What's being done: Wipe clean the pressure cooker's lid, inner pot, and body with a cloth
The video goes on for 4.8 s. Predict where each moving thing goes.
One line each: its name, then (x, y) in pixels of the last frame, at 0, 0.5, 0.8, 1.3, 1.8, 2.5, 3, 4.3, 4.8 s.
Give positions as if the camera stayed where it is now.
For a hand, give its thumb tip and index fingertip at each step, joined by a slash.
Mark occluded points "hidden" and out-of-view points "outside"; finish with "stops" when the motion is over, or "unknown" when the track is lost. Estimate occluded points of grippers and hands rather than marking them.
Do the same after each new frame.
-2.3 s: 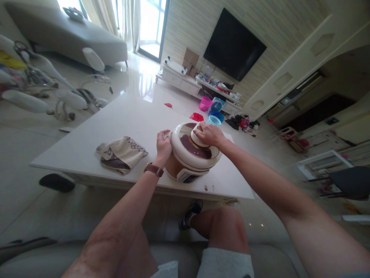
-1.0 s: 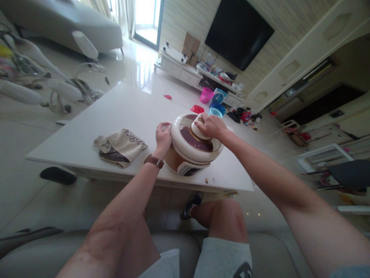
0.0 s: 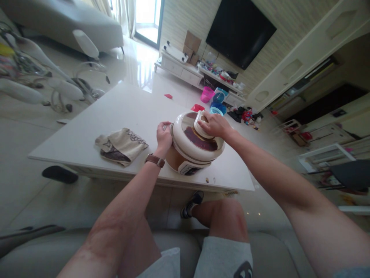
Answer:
cream and maroon pressure cooker lid: (198, 136) (198, 136) (197, 138) (196, 136) (194, 136) (196, 137) (196, 136) (194, 120) (195, 121)
pressure cooker body: (188, 160) (188, 159) (188, 160) (187, 160) (185, 158) (186, 160) (187, 158) (187, 140) (188, 140)
right hand: (198, 122)/(203, 119) (197, 121)/(202, 119) (197, 120)/(203, 120) (196, 119)/(202, 118) (194, 119)/(199, 119) (195, 127)/(198, 124) (195, 125)/(198, 121) (194, 107)/(197, 106) (194, 107)/(196, 106)

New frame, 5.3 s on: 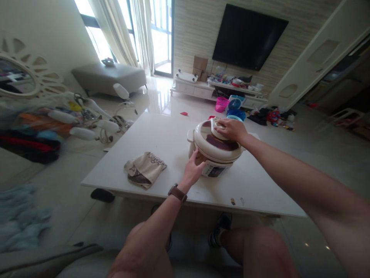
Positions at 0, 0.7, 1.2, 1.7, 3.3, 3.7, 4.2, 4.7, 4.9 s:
beige and brown patterned cloth: (145, 169) (146, 165) (190, 164) (186, 175) (195, 173) (192, 171) (182, 163) (224, 145) (218, 140)
left hand: (205, 162)/(200, 148) (155, 169)/(152, 162) unknown
right hand: (215, 128)/(216, 122) (211, 180)/(207, 173) (201, 180)/(200, 173) (193, 191)/(189, 184) (180, 192)/(183, 179) (182, 194)/(180, 187) (200, 181)/(197, 183) (210, 185)/(208, 187) (216, 186)/(214, 188)

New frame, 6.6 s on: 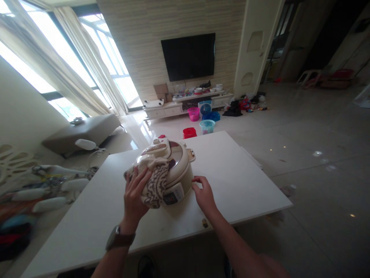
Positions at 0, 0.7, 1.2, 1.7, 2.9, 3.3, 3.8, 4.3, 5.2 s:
beige and brown patterned cloth: (150, 178) (146, 180) (139, 191) hidden hidden (162, 201) (160, 217) (129, 204) (141, 195)
left hand: (153, 189)/(151, 174) (150, 186)/(145, 174) (148, 199)/(141, 192) unknown
right hand: (194, 185)/(192, 182) (190, 186)/(189, 177) (188, 188)/(186, 178) (186, 188)/(186, 175) (185, 188)/(187, 175) (189, 183)/(189, 174) (195, 177)/(193, 170) (189, 179)/(188, 171) (185, 183)/(188, 172)

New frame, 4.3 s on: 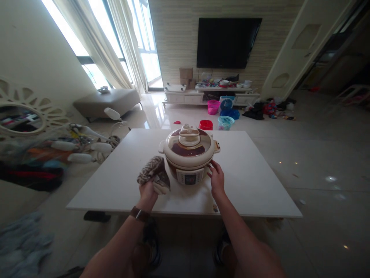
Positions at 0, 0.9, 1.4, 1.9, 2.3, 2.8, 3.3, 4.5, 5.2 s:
beige and brown patterned cloth: (154, 175) (165, 170) (163, 166) stops
left hand: (156, 176)/(153, 176) (171, 173)/(170, 173) (170, 170)/(169, 169) stops

